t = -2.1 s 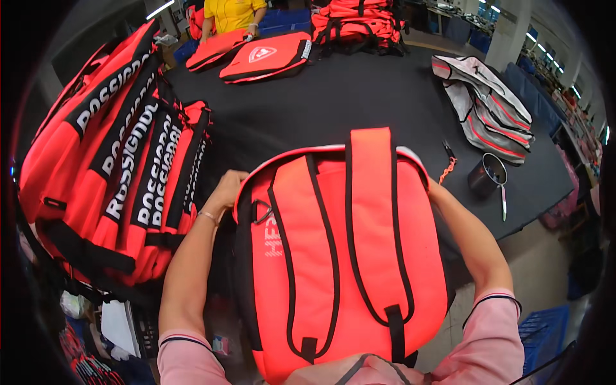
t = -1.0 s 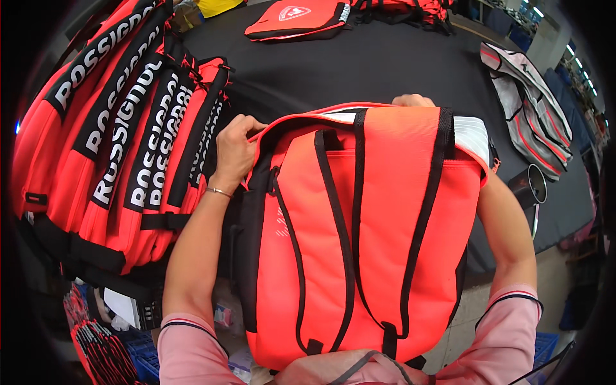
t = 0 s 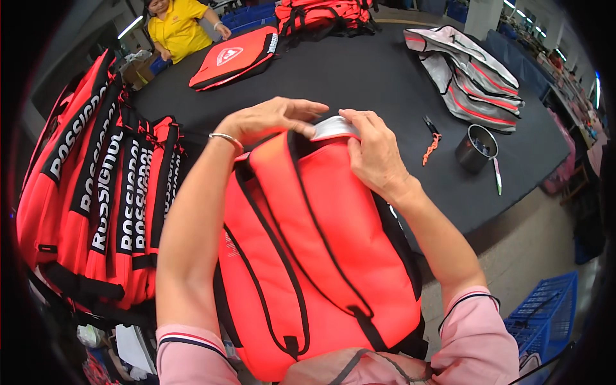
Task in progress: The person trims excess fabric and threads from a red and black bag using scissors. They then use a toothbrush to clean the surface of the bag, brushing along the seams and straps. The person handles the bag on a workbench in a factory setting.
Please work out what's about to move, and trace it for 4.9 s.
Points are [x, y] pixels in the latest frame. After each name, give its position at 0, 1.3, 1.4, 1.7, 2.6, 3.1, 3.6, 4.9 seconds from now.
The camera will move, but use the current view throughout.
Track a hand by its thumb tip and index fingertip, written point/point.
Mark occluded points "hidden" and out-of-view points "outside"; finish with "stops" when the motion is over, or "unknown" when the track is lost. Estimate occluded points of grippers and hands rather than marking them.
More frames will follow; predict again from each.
red and black HERO backpack: [316, 250] [334, 292] [330, 290] [322, 301] [317, 263] [300, 263] [306, 264] [299, 266]
left hand: [314, 137]/[324, 112] [325, 253]/[331, 230] [326, 252]/[328, 238] [313, 285]/[312, 224] [224, 143]/[231, 137] [203, 112]/[216, 150] [222, 167]/[234, 155] [222, 170]/[226, 167]
right hand: [353, 139]/[345, 114] [300, 163]/[303, 155] [296, 165]/[301, 156] [284, 167]/[286, 165] [393, 102]/[363, 118] [388, 63]/[388, 65] [266, 147]/[304, 131] [256, 180]/[277, 133]

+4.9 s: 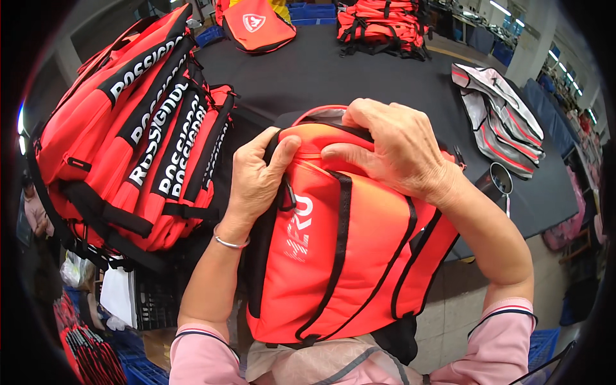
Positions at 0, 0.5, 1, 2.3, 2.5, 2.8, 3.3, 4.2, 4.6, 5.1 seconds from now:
red and black HERO backpack: [345, 236] [352, 219] [328, 223] [346, 236] [335, 241] [328, 249] [329, 247] [332, 241] stops
thread snips with orange cord: [459, 157] [459, 157] [459, 157] [459, 159] [452, 164] [423, 132] [409, 171] [391, 184] stops
left hand: [300, 140]/[296, 140] [207, 139]/[215, 134] [272, 173]/[264, 151] [381, 176]/[372, 150] [390, 228]/[388, 190] [380, 235]/[385, 208] [373, 210]/[370, 178] [367, 201]/[366, 177] stops
right hand: [331, 155]/[355, 123] [430, 134]/[453, 145] [390, 198]/[394, 189] [457, 156]/[464, 156] [447, 162]/[454, 160] [421, 143]/[425, 140] [391, 179]/[404, 167] [391, 184]/[397, 175] stops

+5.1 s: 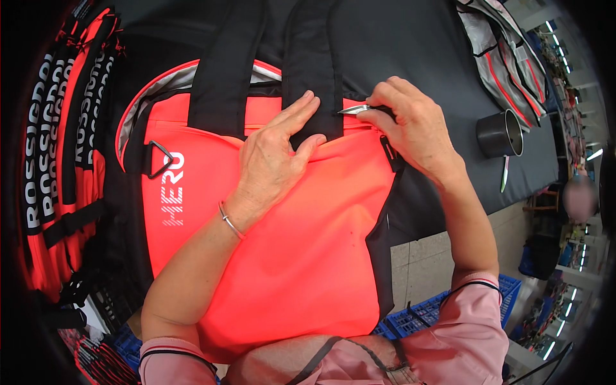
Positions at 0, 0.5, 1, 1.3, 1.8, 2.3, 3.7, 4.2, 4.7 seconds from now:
thread snips with orange cord: [360, 110] [356, 112] [366, 106] [355, 112] [356, 111] [358, 113] [361, 159] [349, 112] [326, 102]
left hand: [320, 139]/[317, 99] [319, 138]/[317, 99] [313, 156]/[333, 146] [313, 156]/[333, 146] [313, 155]/[331, 147] [312, 157]/[330, 147] [290, 136]/[285, 121] [279, 141]/[271, 138] [281, 132]/[272, 135]
right hand: [365, 115]/[375, 105] [364, 116]/[375, 104] [371, 113]/[383, 99] [360, 118]/[372, 104] [359, 117]/[374, 104] [360, 115]/[375, 103] [351, 170]/[353, 142] [339, 128]/[347, 92] [316, 111]/[338, 94]

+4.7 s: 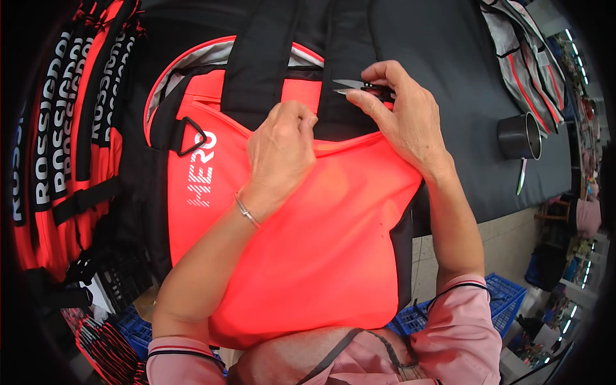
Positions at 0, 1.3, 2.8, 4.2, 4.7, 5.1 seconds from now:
red and black HERO backpack: [284, 202] [299, 211] [294, 206] [312, 205] [310, 218] [286, 217]
thread snips with orange cord: [359, 89] [429, 120] [393, 138] [478, 189] [457, 195] [407, 78]
left hand: [311, 116]/[301, 119] [359, 210]/[359, 208] [361, 135]/[355, 138] [409, 267]/[426, 247] [389, 263]/[409, 245] [250, 173]/[230, 134]
right hand: [349, 97]/[370, 81] [413, 120]/[420, 111] [400, 145]/[415, 132] [464, 179]/[473, 182] [452, 196]/[457, 198] [384, 83]/[390, 82]

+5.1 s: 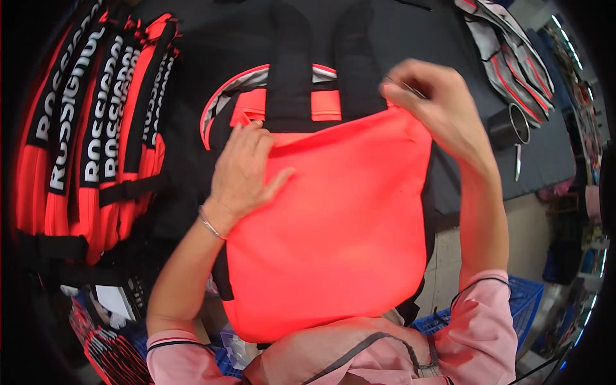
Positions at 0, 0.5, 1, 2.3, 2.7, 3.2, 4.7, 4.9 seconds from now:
red and black HERO backpack: [322, 202] [319, 200] [319, 196] [315, 193] [319, 199] [327, 210] [372, 233] [374, 231]
thread snips with orange cord: [404, 89] [332, 126] [349, 99] [319, 75] [327, 60] [331, 134] [445, 215] [436, 216]
left hand: [291, 170]/[274, 139] [280, 147]/[270, 137] [262, 136]/[259, 130] [227, 167]/[244, 161] [227, 126]/[231, 109] outside [401, 208]/[424, 200] [403, 210]/[420, 202]
right hand: [389, 93]/[394, 93] [322, 128]/[337, 130] [330, 107]/[340, 107] [305, 85]/[312, 85] [302, 64]/[302, 65] [311, 138]/[302, 106] [446, 221]/[450, 216] [439, 221]/[444, 218]

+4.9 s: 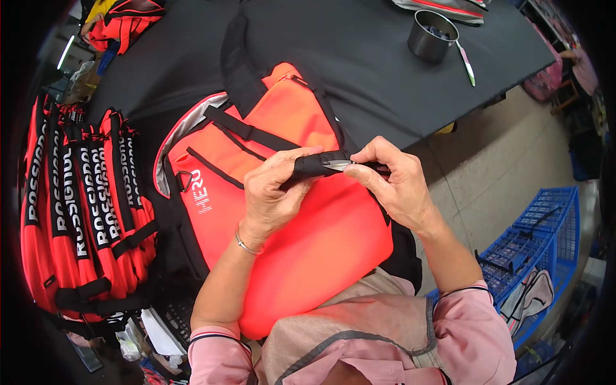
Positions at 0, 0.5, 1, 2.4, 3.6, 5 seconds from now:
red and black HERO backpack: [284, 204] [280, 205] [274, 223] [255, 231] stops
thread snips with orange cord: [346, 166] [346, 173] [327, 216] [322, 236] [344, 232] [326, 274]
left hand: [314, 174]/[320, 161] [310, 191]/[316, 174] [288, 262]/[286, 249] [305, 254]/[296, 233] [303, 252]/[297, 234] [293, 256]/[291, 233]
right hand: [350, 170]/[360, 163] [350, 170]/[358, 168] [312, 230]/[313, 210] [328, 244]/[325, 229] [326, 240]/[331, 225] [334, 254]/[314, 249]

